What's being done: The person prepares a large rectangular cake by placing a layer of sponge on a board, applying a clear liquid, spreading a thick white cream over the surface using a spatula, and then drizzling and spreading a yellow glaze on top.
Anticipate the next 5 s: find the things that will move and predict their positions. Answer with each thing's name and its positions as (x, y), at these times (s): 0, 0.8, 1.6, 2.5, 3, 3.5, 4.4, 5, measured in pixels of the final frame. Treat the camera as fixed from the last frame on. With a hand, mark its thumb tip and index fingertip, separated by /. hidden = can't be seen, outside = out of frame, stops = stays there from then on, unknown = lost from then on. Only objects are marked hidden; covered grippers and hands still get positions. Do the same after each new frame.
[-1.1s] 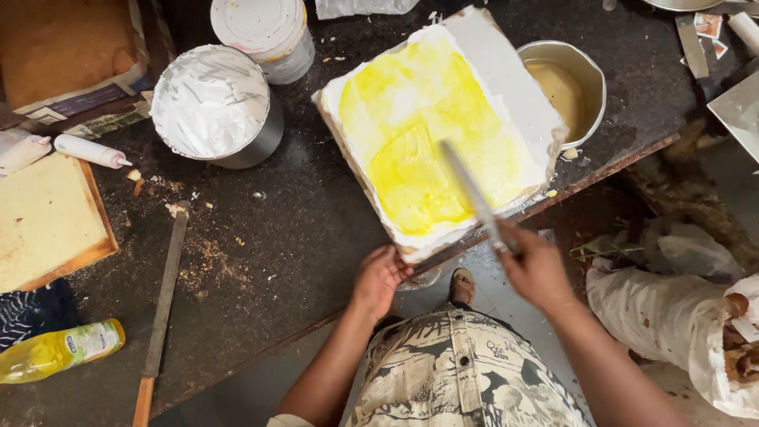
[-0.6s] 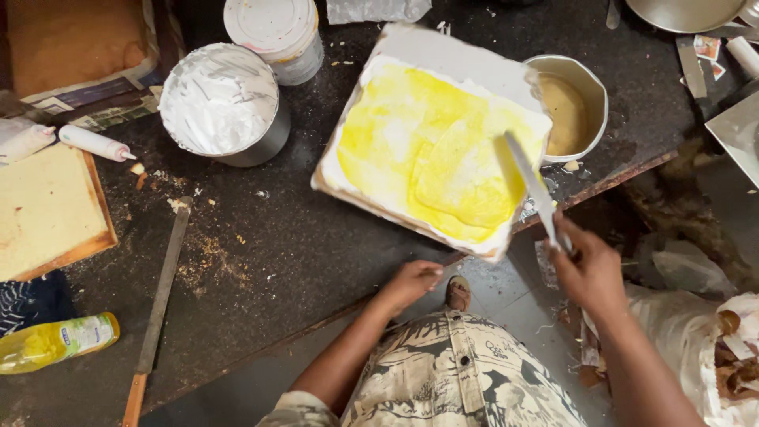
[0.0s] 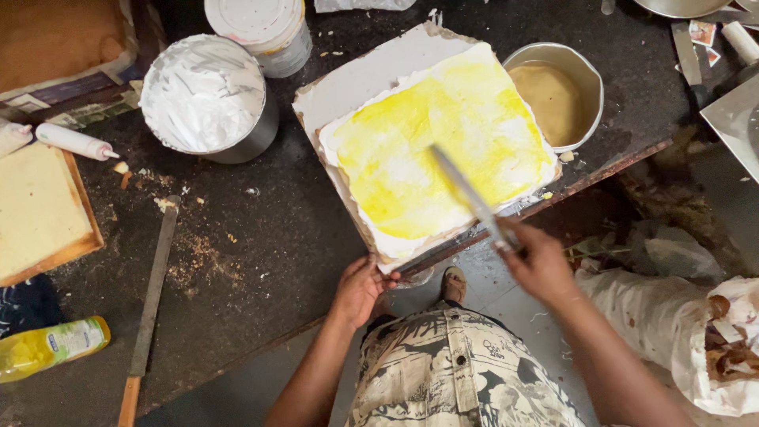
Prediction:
metal icing spatula: (474, 199) (444, 228) (510, 219) (456, 208) (508, 181) (532, 161) (423, 149) (400, 162)
yellow-glazed rectangular cake on white board: (427, 145) (421, 151) (422, 152) (437, 159) (435, 161) (436, 151) (436, 139) (434, 138)
left hand: (368, 257)/(384, 256) (410, 274)/(417, 272) (391, 256)/(399, 254) (385, 263)/(388, 262) (410, 277)/(411, 273) (331, 230)/(355, 227) (386, 238)/(389, 239) (387, 237)/(392, 238)
right hand: (499, 247)/(500, 216) (474, 274)/(468, 243) (527, 276)/(534, 243) (483, 257)/(484, 231) (529, 232)/(548, 226) (536, 209)/(549, 186) (453, 196)/(456, 167) (429, 194)/(424, 169)

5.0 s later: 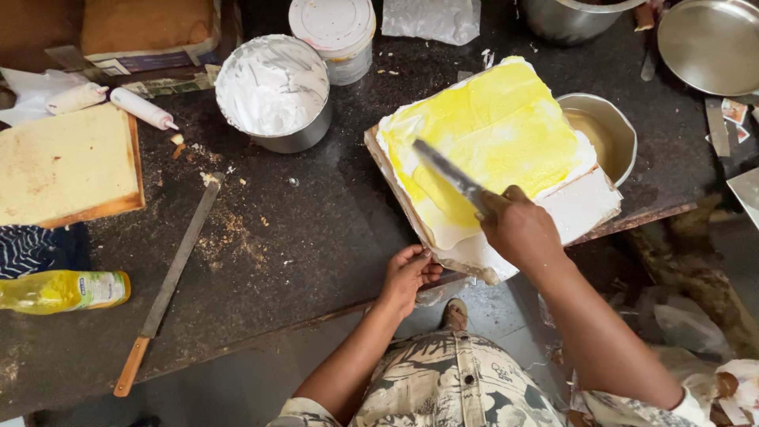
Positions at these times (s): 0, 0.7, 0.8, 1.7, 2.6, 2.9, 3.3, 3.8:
metal icing spatula: (460, 181) (508, 227) (501, 245) (511, 154) (599, 209) (577, 134) (552, 142) (591, 184)
left hand: (428, 253)/(433, 255) (428, 251)/(430, 254) (427, 250)/(430, 252) (420, 248)/(423, 249) (420, 248)/(424, 248) (415, 246)/(422, 250) stops
right hand: (484, 216)/(481, 192) (530, 282)/(531, 250) (538, 292)/(540, 260) (527, 199)/(530, 175) (610, 260)/(623, 233) (585, 180)/(598, 154) (571, 178)/(575, 156) (601, 241)/(604, 215)

